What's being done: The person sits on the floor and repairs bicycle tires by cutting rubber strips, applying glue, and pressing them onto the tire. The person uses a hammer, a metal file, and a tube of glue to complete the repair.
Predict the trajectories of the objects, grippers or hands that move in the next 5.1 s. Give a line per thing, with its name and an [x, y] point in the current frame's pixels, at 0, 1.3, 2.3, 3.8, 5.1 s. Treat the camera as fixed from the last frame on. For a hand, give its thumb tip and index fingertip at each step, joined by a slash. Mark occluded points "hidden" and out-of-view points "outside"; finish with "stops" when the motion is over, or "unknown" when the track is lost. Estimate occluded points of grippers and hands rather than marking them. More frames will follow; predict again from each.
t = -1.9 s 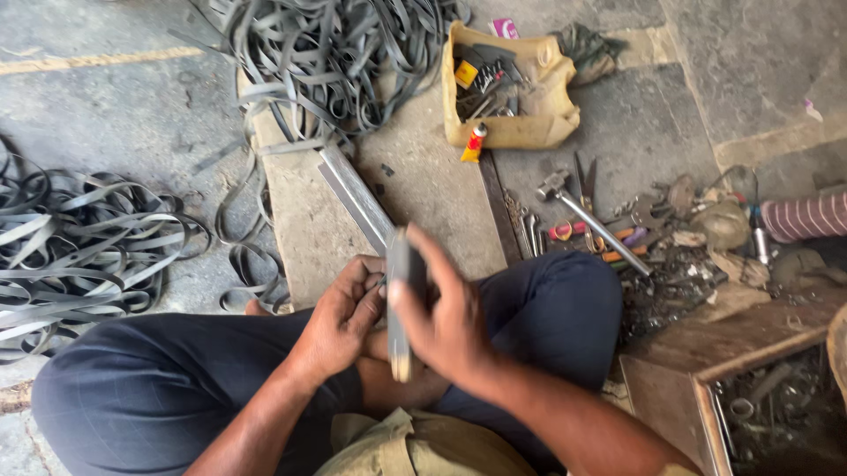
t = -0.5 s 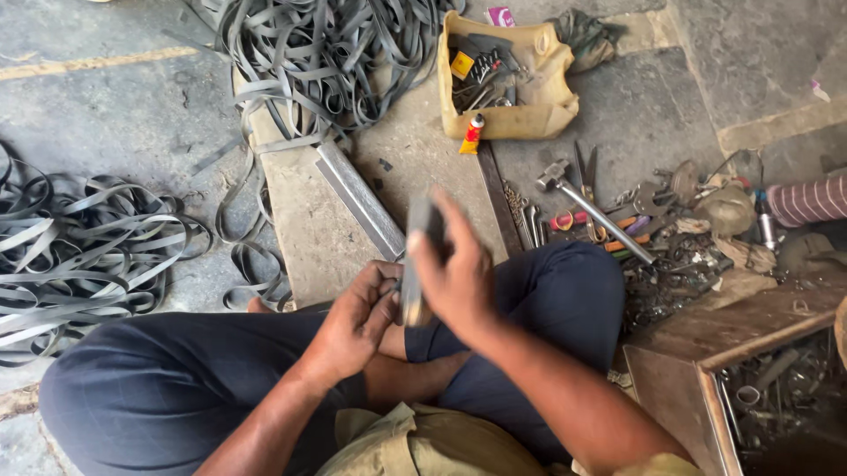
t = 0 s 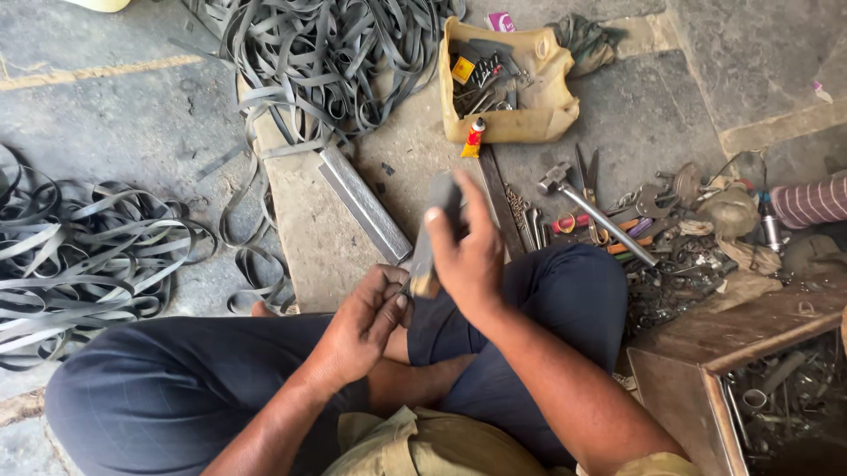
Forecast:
gray rectangular sanding block: [435, 235] [440, 240] [436, 283] [422, 285] [424, 255]
right hand: [431, 214]/[458, 173] [439, 225]/[462, 182] [433, 259]/[460, 207] [417, 264]/[438, 211] [405, 275]/[414, 238]

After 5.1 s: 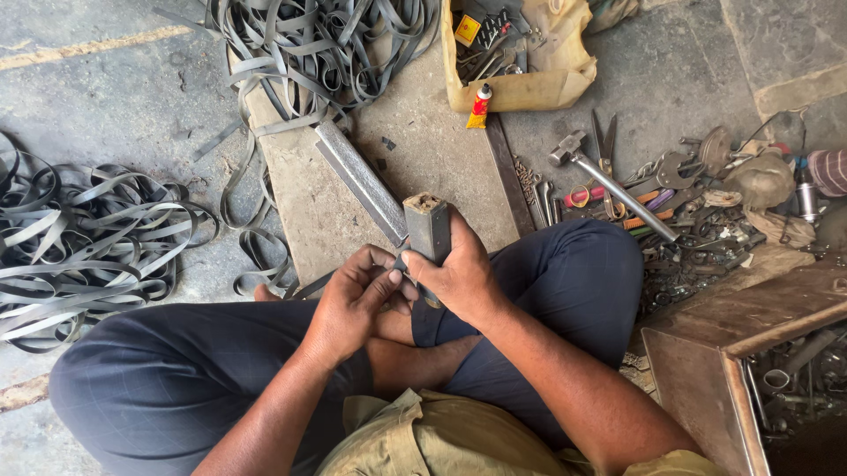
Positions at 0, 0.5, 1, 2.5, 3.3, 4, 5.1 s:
gray rectangular sanding block: [427, 235] [436, 236] [428, 241] [462, 212] [440, 235] [421, 286] [433, 248]
dark rubber strip: [401, 263] [386, 250] [401, 270] [411, 266] [410, 266] [391, 249] [409, 265]
left hand: [396, 272]/[400, 274] [382, 262]/[391, 246] [400, 280]/[417, 262] [402, 281]/[416, 263] [407, 277]/[422, 264] [383, 263]/[397, 246] [409, 274]/[425, 254]
right hand: [408, 257]/[417, 217] [430, 235]/[440, 184] [425, 220]/[448, 170] [459, 196]/[493, 151] [442, 209]/[464, 164] [425, 262]/[447, 206] [436, 220]/[460, 169]

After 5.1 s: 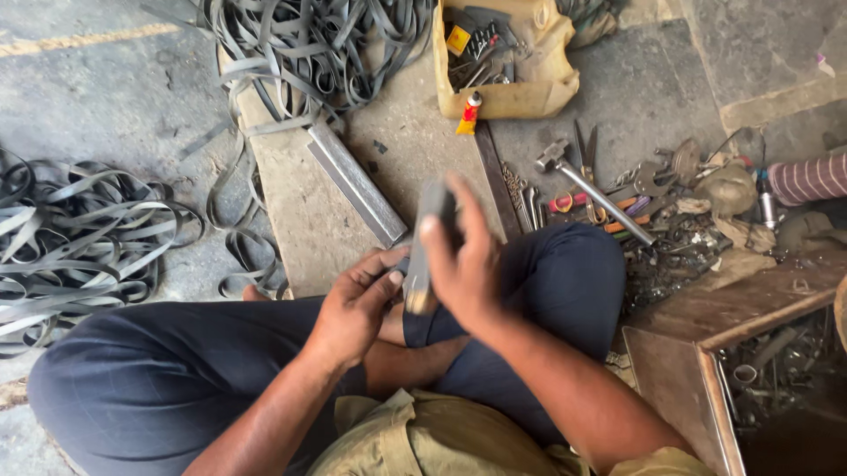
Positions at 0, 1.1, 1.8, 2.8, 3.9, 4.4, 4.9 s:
gray rectangular sanding block: [427, 247] [443, 242] [438, 237] [431, 179] stops
dark rubber strip: [401, 266] [392, 258] [406, 273] [382, 207] [383, 220] [383, 211] [378, 207]
left hand: [402, 274]/[417, 254] [385, 272]/[400, 249] [402, 282]/[419, 264] [377, 220]/[378, 219] [384, 228]/[383, 236] [373, 222]/[374, 231] [370, 215]/[372, 224]
right hand: [430, 220]/[453, 171] [442, 224]/[469, 174] [436, 215]/[460, 170] [417, 191]/[408, 193] [389, 217]/[391, 219] [422, 172]/[426, 176] [457, 112]/[470, 102]

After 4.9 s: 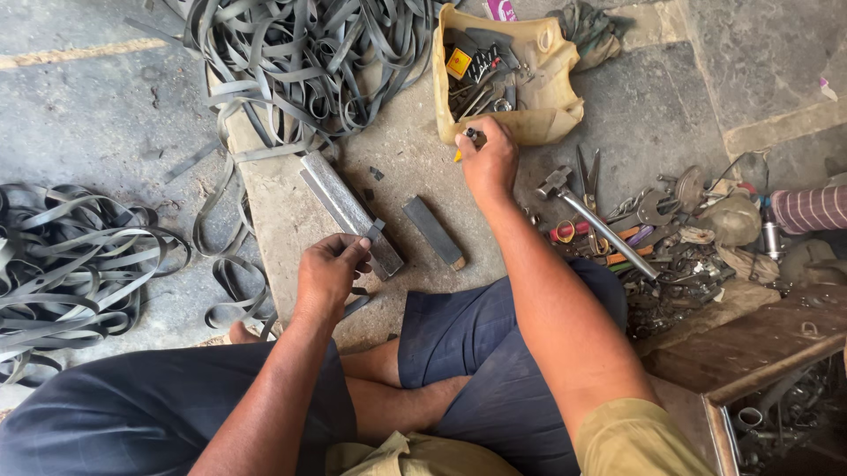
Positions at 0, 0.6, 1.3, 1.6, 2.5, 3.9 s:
red and yellow glue tube: [464, 147] [432, 174] [459, 163] [460, 163] [460, 158] [417, 190]
small black tube cap: [474, 134] [442, 156] [473, 140] [475, 140] hidden hidden
right hand: [457, 134]/[470, 124] [435, 154]/[439, 143] [466, 139]/[470, 132] [464, 139]/[474, 134] [472, 140]/[473, 134] [427, 187]/[426, 184]

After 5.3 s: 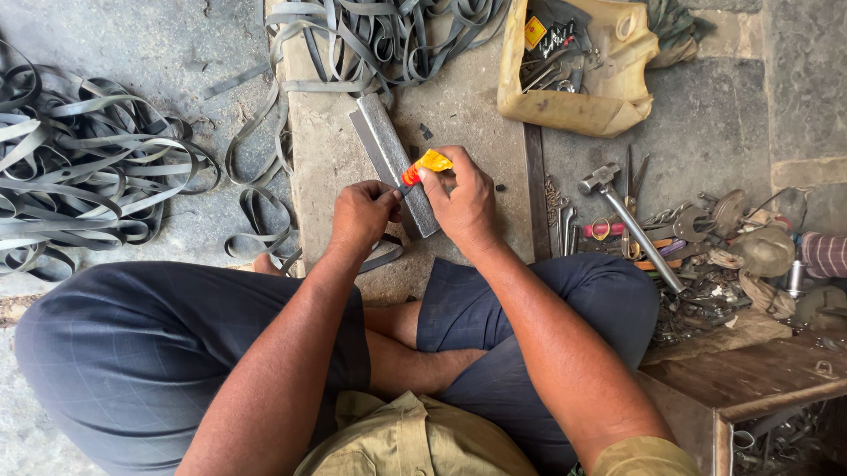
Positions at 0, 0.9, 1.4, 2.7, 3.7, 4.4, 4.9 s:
dark rubber strip: [400, 190] [400, 190] [400, 191] [415, 169] [391, 155] [400, 158] [405, 187]
red and yellow glue tube: [425, 167] [427, 166] [426, 169] [422, 195] [399, 177] [407, 181] [522, 168]
small black tube cap: hidden hidden [499, 188] [499, 188] [418, 177] [423, 179] hidden
left hand: [397, 190]/[397, 201] [399, 191]/[398, 201] [398, 190]/[398, 202] [402, 178]/[408, 185] [381, 162]/[386, 170] [391, 167]/[395, 175] [397, 192]/[399, 199]
right hand: [421, 171]/[433, 153] [426, 170]/[441, 157] [426, 169]/[440, 157] [436, 180]/[423, 180] [422, 177]/[421, 166] [425, 166]/[426, 151] [491, 178]/[509, 164]

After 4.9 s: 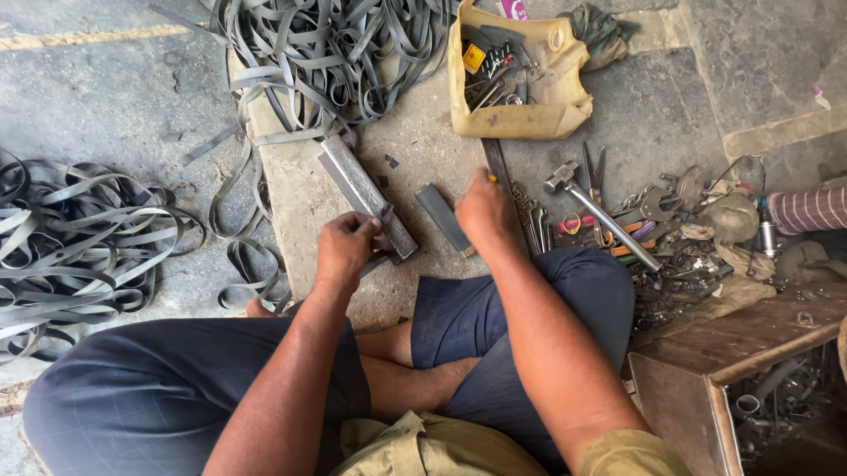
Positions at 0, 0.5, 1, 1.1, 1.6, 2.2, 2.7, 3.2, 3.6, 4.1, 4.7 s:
red and yellow glue tube: [490, 178] [474, 190] stops
right hand: [464, 193]/[479, 177] [403, 251]/[388, 209] [395, 258]/[387, 211] [392, 258]/[386, 210] [388, 255]/[384, 208] [389, 248]/[390, 204] [392, 249]/[387, 203] [392, 253]/[383, 210] [393, 249]/[387, 207] [395, 248]/[389, 203] [391, 259]/[377, 212]

